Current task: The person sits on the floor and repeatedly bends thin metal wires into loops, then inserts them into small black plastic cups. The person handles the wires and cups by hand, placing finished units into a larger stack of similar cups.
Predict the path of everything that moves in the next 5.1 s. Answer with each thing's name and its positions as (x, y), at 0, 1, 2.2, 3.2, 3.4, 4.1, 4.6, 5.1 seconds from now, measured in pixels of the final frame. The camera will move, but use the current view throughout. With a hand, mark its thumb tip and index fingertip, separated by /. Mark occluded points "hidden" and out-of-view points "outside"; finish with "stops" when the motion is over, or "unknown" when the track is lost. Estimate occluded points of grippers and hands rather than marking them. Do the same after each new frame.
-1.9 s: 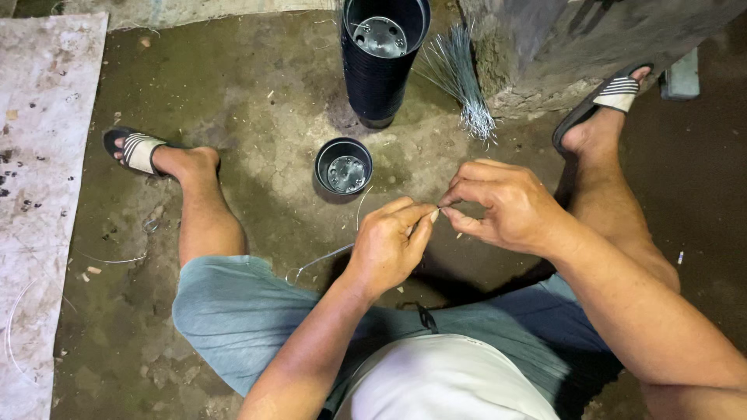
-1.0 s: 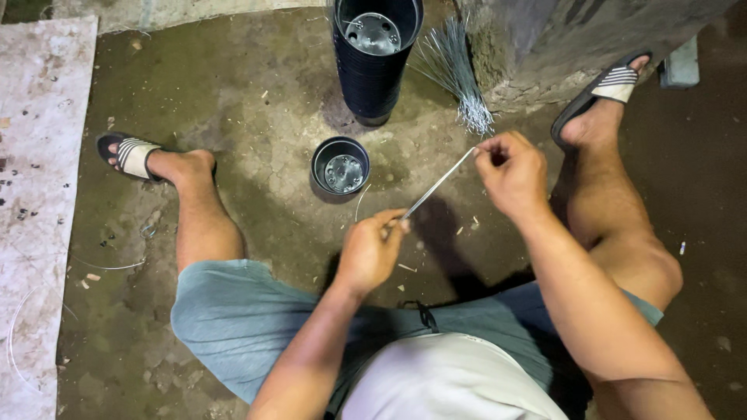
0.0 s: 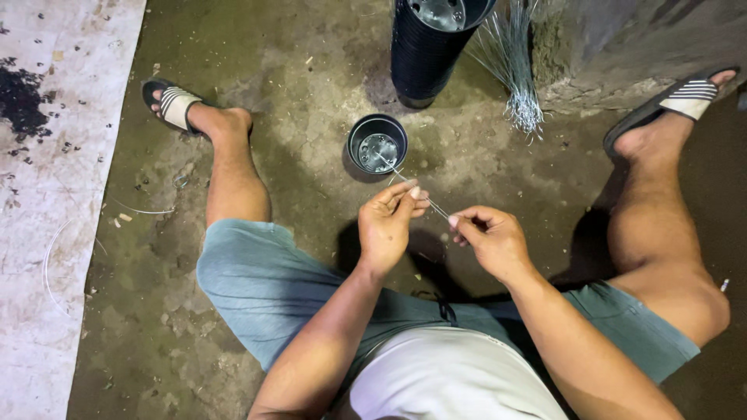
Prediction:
thin metal wire hanger with hook: (430, 202) (430, 208) (540, 170) (457, 107) (441, 104) (397, 132) (376, 182) (415, 186)
small black plastic cup: (377, 145) (377, 145) (377, 141) (443, 220) (440, 223) (423, 216) (428, 244) (432, 260)
left hand: (415, 192)/(417, 183) (383, 161)/(387, 153) (385, 172)/(388, 164) (422, 213)/(430, 203) (423, 221)/(431, 211) (430, 233)/(436, 225) (434, 237)/(433, 232) (441, 257)/(443, 254)
right hand: (453, 220)/(451, 221) (484, 277)/(480, 282) (512, 253)/(508, 250) (468, 214)/(472, 207) (462, 217)/(465, 208) (453, 228)/(453, 216) (440, 245)/(444, 236) (448, 262)/(453, 253)

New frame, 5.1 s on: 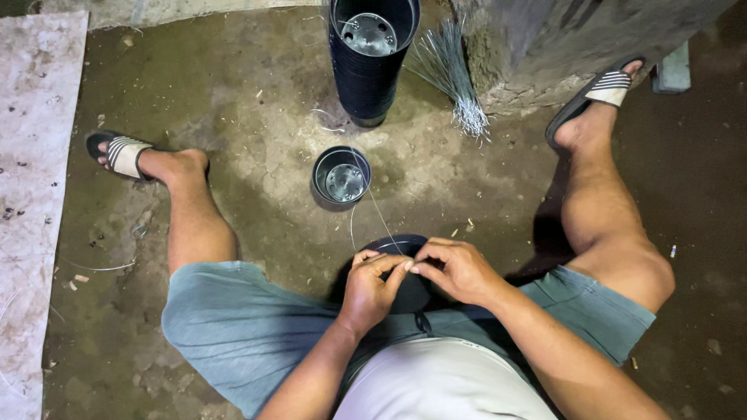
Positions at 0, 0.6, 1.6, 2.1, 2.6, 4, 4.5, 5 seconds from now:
thin metal wire hanger with hook: (373, 201) (390, 218) (402, 185) (379, 183) (399, 192) (375, 221) (379, 213) (381, 216)
small black plastic cup: (399, 271) (397, 263) (402, 275) (405, 283) (414, 301) (405, 267) (401, 265) (396, 267)
left hand: (408, 266)/(410, 263) (411, 274)/(410, 272) (418, 275)/(413, 260) (408, 260)/(407, 261) (419, 267)/(416, 267) (373, 196)/(372, 183) (361, 212)/(339, 202) (354, 211)/(355, 204)
right hand: (415, 269)/(419, 261) (420, 277)/(422, 267) (420, 267)/(420, 268) (422, 274)/(420, 270) (416, 277)/(430, 275) (414, 287)/(418, 280) (412, 287)/(415, 282) (412, 272)/(411, 261)

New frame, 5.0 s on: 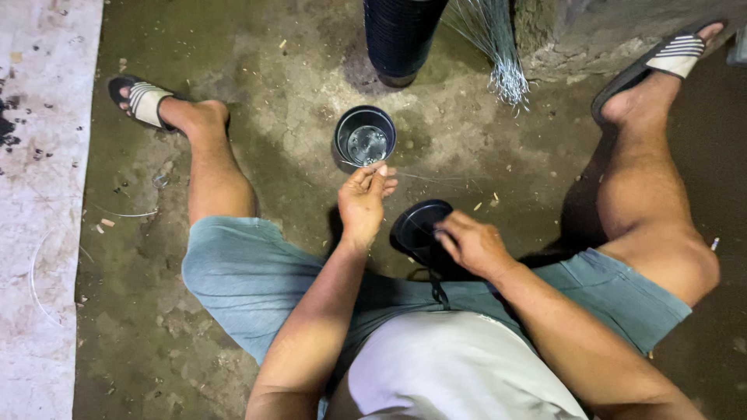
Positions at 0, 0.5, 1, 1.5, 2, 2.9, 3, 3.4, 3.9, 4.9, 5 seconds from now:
thin metal wire hanger with hook: (411, 177) (414, 182) (417, 183) (425, 184) (422, 187) (416, 182) (416, 181) (424, 183) (436, 188) (422, 164) (410, 173)
left hand: (383, 170)/(385, 162) (383, 175)/(385, 168) (383, 177)/(383, 169) (388, 179)/(389, 171) (384, 177)/(383, 167) (393, 184)/(389, 171) (394, 185)/(391, 172) (393, 184)/(388, 178) (405, 182)/(401, 172) (442, 243)/(441, 231) (433, 237)/(435, 228)
right hand: (439, 237)/(439, 226) (455, 200)/(460, 197) (465, 199)/(468, 195) (465, 187)/(467, 180) (450, 219)/(457, 215) (472, 210)/(462, 192) (475, 206)/(466, 189) (507, 201)/(502, 197) (500, 211)/(501, 208) (452, 229)/(449, 231) (454, 230)/(452, 227)

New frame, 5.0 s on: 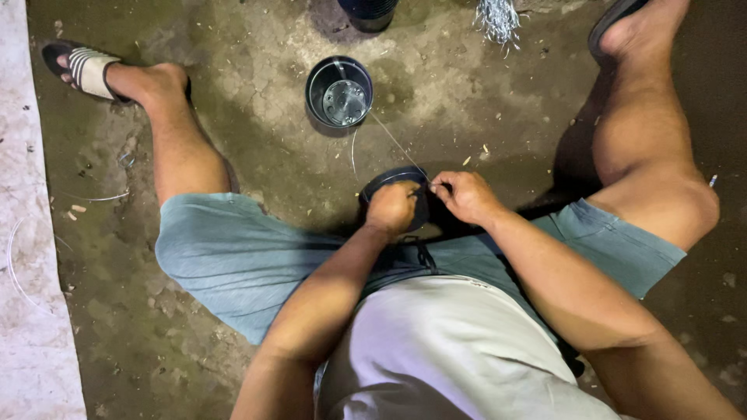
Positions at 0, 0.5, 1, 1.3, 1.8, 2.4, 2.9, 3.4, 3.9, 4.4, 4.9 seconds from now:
thin metal wire hanger with hook: (385, 131) (369, 113) (380, 113) (376, 119) (369, 115) (382, 119) (400, 141) (399, 112) (397, 109) (377, 116) (382, 125)
small black plastic cup: (394, 194) (412, 184) (423, 191) (419, 191) (418, 191) (405, 173) (407, 164) (408, 178) (415, 203) (417, 216) (417, 223)
left hand: (415, 198)/(417, 189) (398, 183)/(404, 175) (399, 183)/(408, 178) (403, 183)/(411, 177) (406, 184)/(411, 177) (413, 193)/(417, 184) (419, 197)/(420, 191) (424, 192)/(418, 188) (424, 196)/(420, 184) (418, 188)/(419, 190) (419, 189)/(416, 188)
right hand: (435, 189)/(434, 186) (449, 165)/(443, 159) (449, 161)/(445, 158) (433, 172)/(428, 168) (433, 172)/(429, 167) (424, 183)/(432, 174) (430, 194)/(433, 188) (428, 196)/(429, 184) (426, 190)/(428, 188) (430, 206)/(428, 201) (429, 208)/(430, 207)

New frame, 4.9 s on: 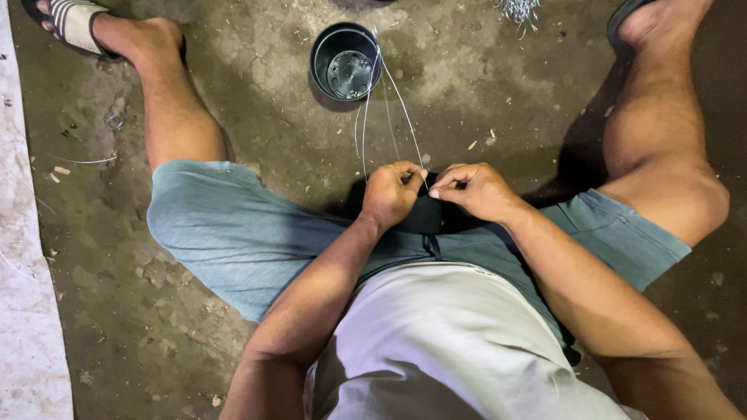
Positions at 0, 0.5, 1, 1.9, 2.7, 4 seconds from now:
thin metal wire hanger with hook: (390, 103) (395, 104) (410, 91) (398, 82) (373, 129) outside
small black plastic cup: (420, 208) (424, 211) (427, 210) (420, 207) (420, 139) outside
left hand: (425, 173)/(421, 172) (427, 177)/(424, 175) (434, 178)/(433, 173) (424, 170)/(426, 167) (400, 150)/(383, 137) (355, 117)/(362, 118)
right hand: (434, 194)/(434, 192) (435, 196)/(436, 196) (429, 191)/(431, 190) (427, 197)/(426, 193) (417, 184)/(422, 178) outside

